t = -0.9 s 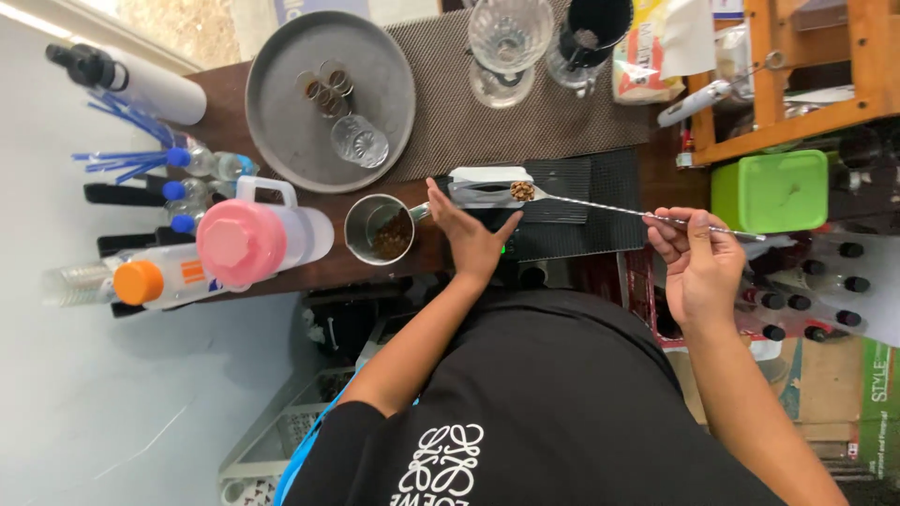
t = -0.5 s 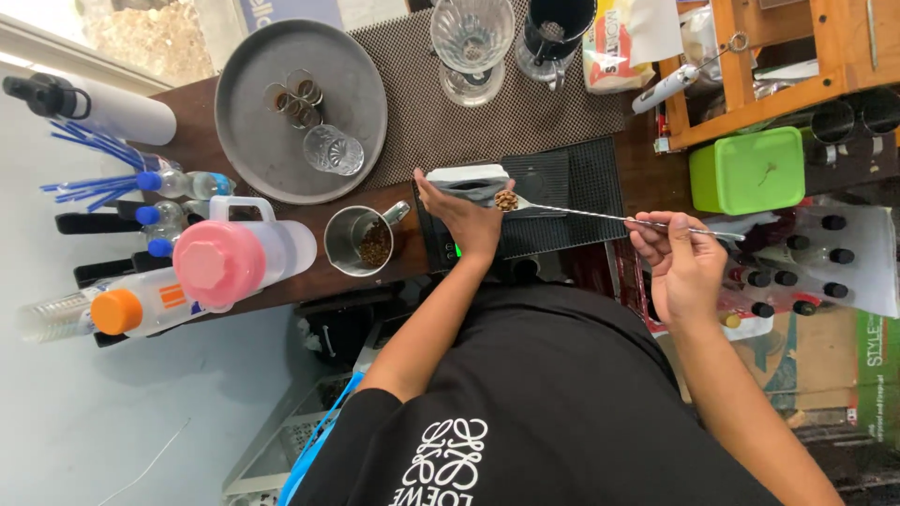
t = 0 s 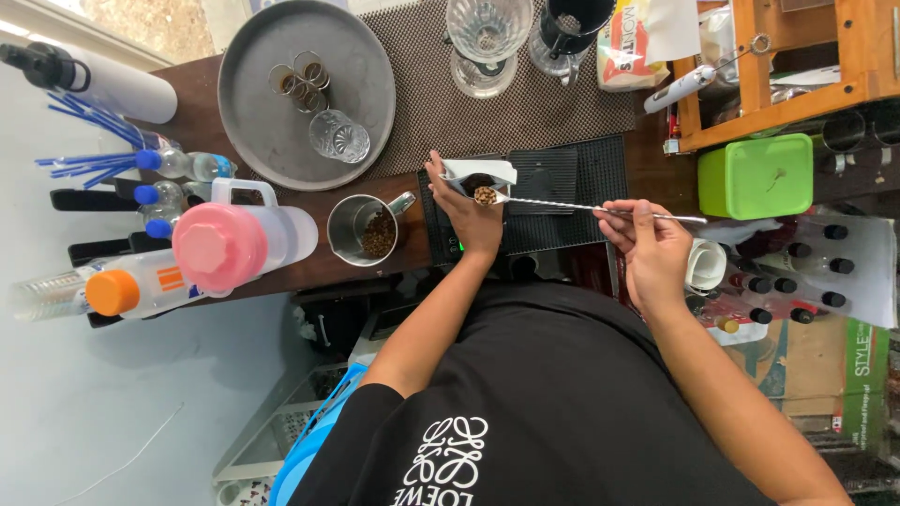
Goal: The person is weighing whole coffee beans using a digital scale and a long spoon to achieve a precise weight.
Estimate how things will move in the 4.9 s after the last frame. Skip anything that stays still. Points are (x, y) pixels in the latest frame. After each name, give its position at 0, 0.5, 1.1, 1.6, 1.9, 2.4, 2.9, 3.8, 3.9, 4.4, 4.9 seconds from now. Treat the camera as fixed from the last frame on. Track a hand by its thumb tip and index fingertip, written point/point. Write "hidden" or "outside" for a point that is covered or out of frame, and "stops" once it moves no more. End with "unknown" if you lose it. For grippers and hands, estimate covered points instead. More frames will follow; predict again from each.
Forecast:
long twisted metal spoon: (588, 208) (581, 206) (499, 203) (421, 244) (435, 232) (449, 211) (462, 206) (579, 196) (592, 197) (615, 214) (582, 200)
left hand: (503, 183)/(426, 164) (515, 188)/(426, 166) (350, 247)/(317, 239) (333, 260)/(323, 235) (334, 257)/(324, 229) (333, 250)/(319, 222) (331, 248)/(321, 230) (482, 223)/(401, 200) (494, 218)/(406, 191) (512, 189)/(442, 171) (505, 195)/(447, 171)
right hand: (647, 201)/(621, 205) (644, 193)/(616, 201) (542, 185)/(524, 194) (431, 247)/(420, 244) (444, 221)/(431, 226) (488, 183)/(469, 195) (507, 177)/(488, 189) (648, 187)/(621, 188) (662, 192)/(634, 194) (678, 210)/(650, 212) (637, 188)/(611, 195)

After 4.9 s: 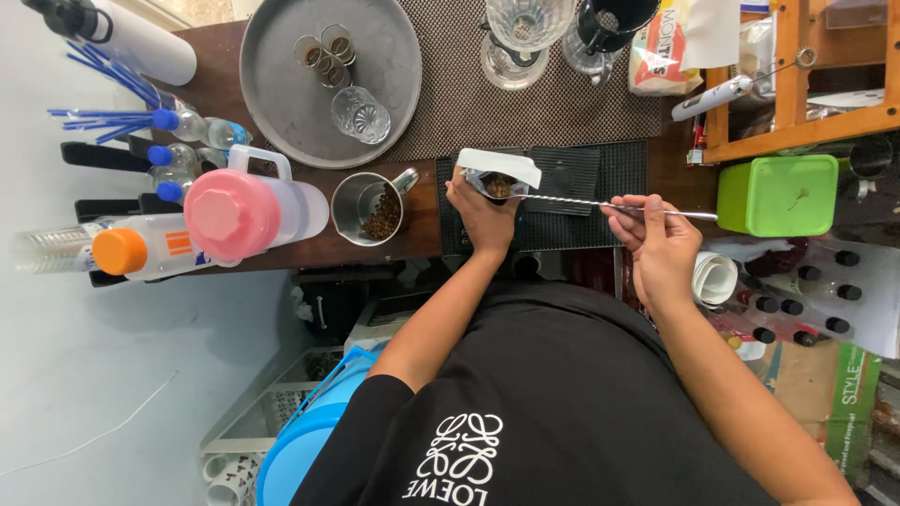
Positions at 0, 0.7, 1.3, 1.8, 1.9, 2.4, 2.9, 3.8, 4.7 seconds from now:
long twisted metal spoon: (602, 204) (602, 205) (483, 212) (447, 232) (454, 230) (471, 205) (505, 192) (625, 199) (603, 215)
steel mug of coffee beans: (367, 209) (367, 209) (376, 212) (383, 218) (389, 217) (395, 218) (382, 217) (377, 210) (377, 210)
left hand: (521, 192)/(466, 163) (495, 220)/(438, 188) (345, 230)/(339, 211) (344, 237)/(331, 200) (348, 233)/(335, 198) (353, 227)/(345, 200) (356, 228)/(350, 218) (485, 232)/(442, 198) (516, 193)/(464, 170)
right hand: (660, 197)/(631, 201) (674, 197)/(646, 199) (516, 196)/(497, 205) (455, 236)/(444, 229) (461, 229)/(450, 224) (513, 178)/(491, 191) (568, 170)/(542, 178) (703, 201)/(672, 197) (665, 214)/(633, 215)

